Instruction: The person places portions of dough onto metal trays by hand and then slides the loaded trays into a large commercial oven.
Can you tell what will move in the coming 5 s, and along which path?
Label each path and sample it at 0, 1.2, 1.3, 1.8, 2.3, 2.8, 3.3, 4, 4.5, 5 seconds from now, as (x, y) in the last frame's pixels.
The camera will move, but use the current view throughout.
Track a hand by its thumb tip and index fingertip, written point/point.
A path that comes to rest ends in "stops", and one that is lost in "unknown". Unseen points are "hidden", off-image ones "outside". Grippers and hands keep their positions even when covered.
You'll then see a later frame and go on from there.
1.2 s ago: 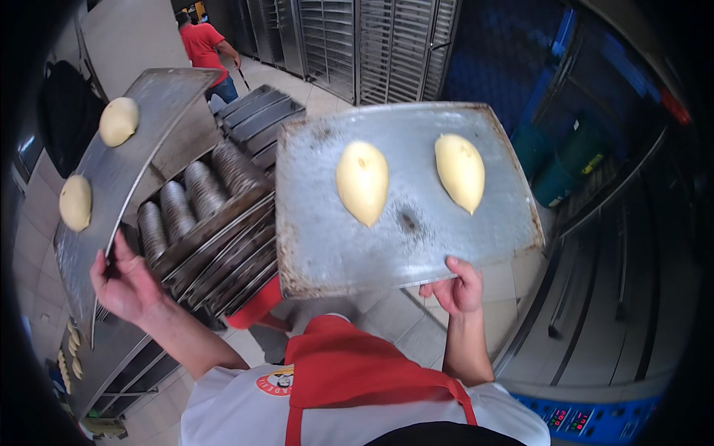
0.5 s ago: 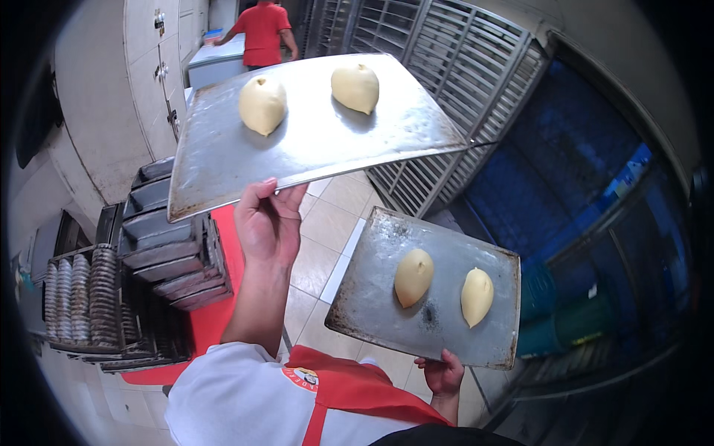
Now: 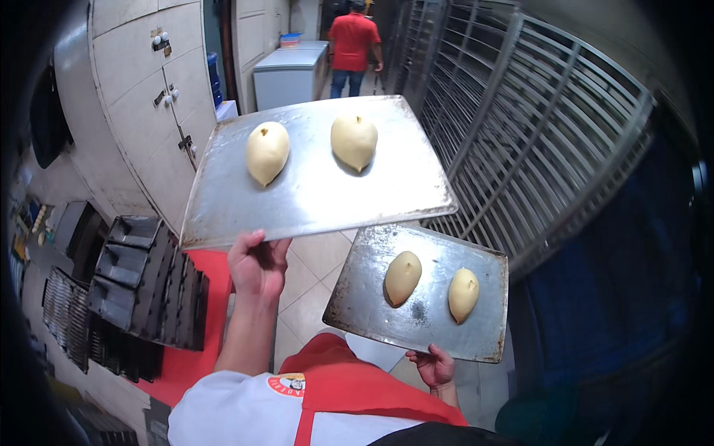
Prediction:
metal tray with two dough portions: (424, 290) (399, 181) (395, 183) (362, 182) (384, 207) (346, 269) (368, 270) stops
metal tray with two dough portions: (316, 167) (323, 105) (317, 108) (312, 101) (323, 110) (304, 129) (280, 154) (322, 268) (329, 272) (319, 276)
left hand: (255, 234)/(261, 221) (298, 137)/(308, 130) (292, 141)/(303, 133) (279, 125)/(285, 119) (276, 122)/(286, 117) (260, 125)/(261, 124) (243, 131)/(257, 133) (307, 241)/(312, 253) (311, 235)/(315, 249) (301, 237)/(306, 249)
right hand: (435, 345)/(420, 341) (406, 203)/(399, 200) (394, 200)/(389, 196) (353, 203)/(347, 198) (360, 225)/(359, 219) (325, 269)/(328, 267) (311, 279)/(321, 285) (176, 257)/(177, 263) (191, 268)/(192, 280) (199, 275)/(199, 287)

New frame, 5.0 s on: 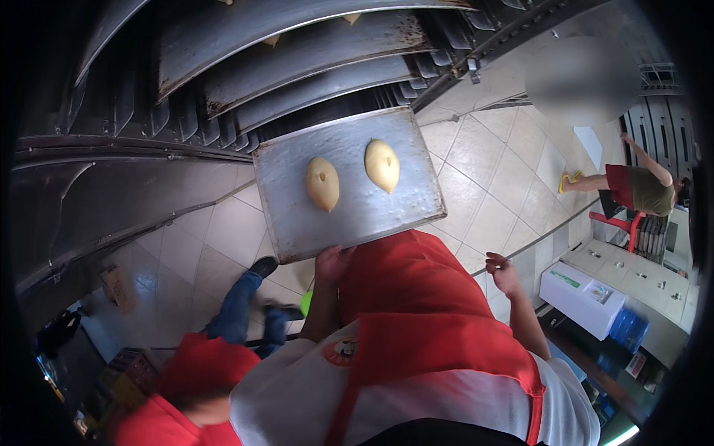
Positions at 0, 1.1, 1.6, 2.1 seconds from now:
left hand: (336, 246)/(338, 229) (304, 116)/(303, 119) (540, 100)/(531, 97) (638, 145)/(636, 144)
right hand: (488, 266)/(489, 256) (509, 210)/(508, 205) (604, 164)/(601, 158) (569, 228)/(566, 230)

